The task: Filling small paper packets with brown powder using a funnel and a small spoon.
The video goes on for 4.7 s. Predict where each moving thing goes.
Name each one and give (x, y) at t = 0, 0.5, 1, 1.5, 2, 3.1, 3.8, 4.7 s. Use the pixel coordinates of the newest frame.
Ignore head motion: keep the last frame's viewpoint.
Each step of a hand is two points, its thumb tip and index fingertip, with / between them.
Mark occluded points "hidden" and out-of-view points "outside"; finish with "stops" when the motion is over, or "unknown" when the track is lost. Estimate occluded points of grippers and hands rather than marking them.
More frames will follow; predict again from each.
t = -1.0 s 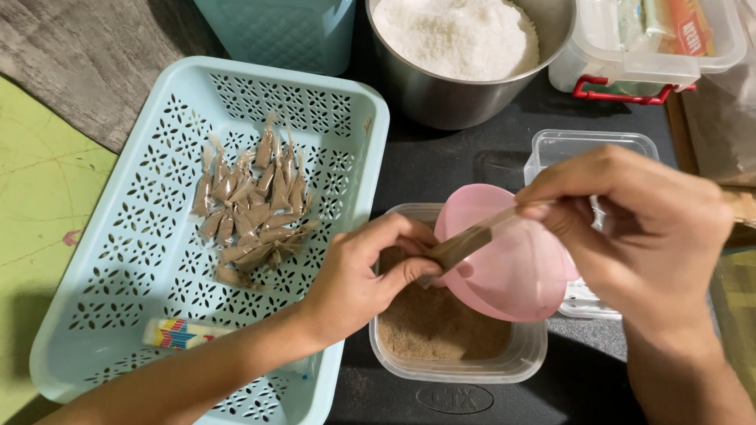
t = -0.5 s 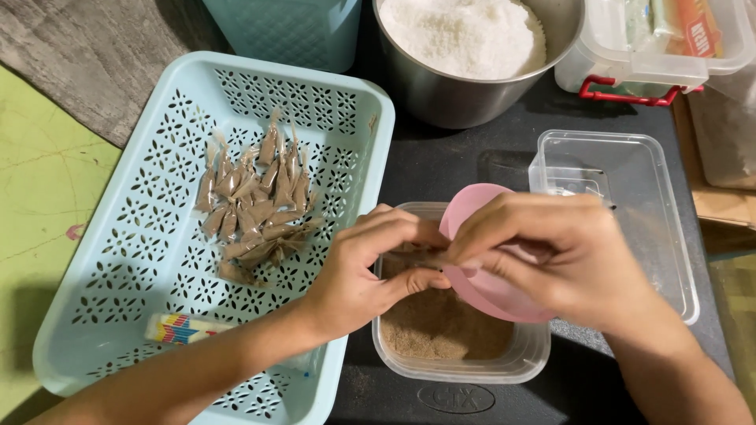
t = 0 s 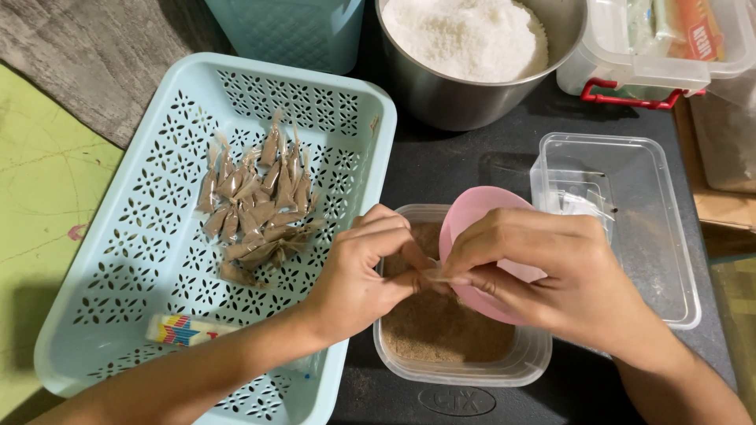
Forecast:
small clear packet of brown powder: (432, 276) (432, 262) (454, 253) (426, 264) (433, 256) (428, 265) (433, 262) (429, 268)
left hand: (449, 287)/(433, 279) (445, 275)/(438, 249) (456, 287)/(437, 260) (438, 274)/(436, 262) (447, 275)/(451, 258) (426, 258)/(442, 249) (428, 256)/(436, 263) (424, 258)/(436, 263)
right hand: (459, 269)/(455, 277) (465, 251)/(456, 253) (499, 225)/(505, 219) (435, 268)/(446, 267) (460, 248)/(475, 234) (477, 234)/(452, 253) (465, 243)/(458, 237) (441, 260)/(451, 239)

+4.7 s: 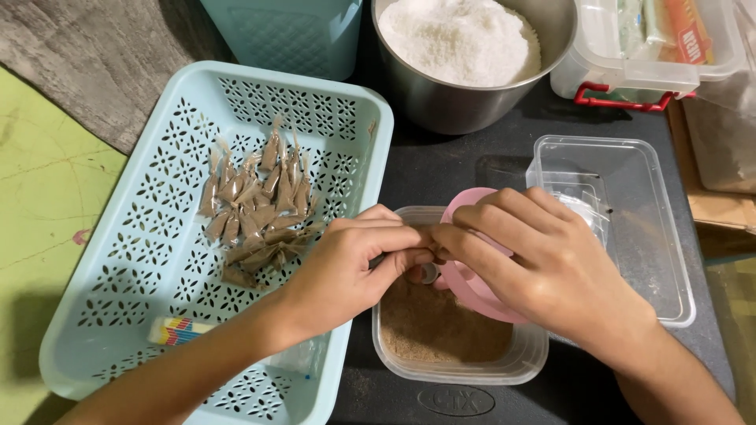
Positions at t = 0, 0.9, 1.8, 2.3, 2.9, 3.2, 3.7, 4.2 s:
small clear packet of brown powder: (426, 266) (457, 300) (422, 251) (431, 249) (434, 269) (428, 267) (438, 285) (439, 296)
left hand: (421, 256)/(433, 261) (420, 259)/(438, 244) (407, 236)/(414, 214) (435, 254)/(437, 246) (444, 272)/(441, 263) (437, 274)/(434, 261) (443, 285)/(437, 275) (444, 294)/(440, 284)
right hand: (437, 257)/(447, 236) (429, 252)/(463, 250) (426, 266)/(439, 256) (449, 266)/(447, 261) (455, 256)/(458, 274) (459, 247)/(463, 274) (449, 257)/(439, 247) (449, 269)/(444, 253)

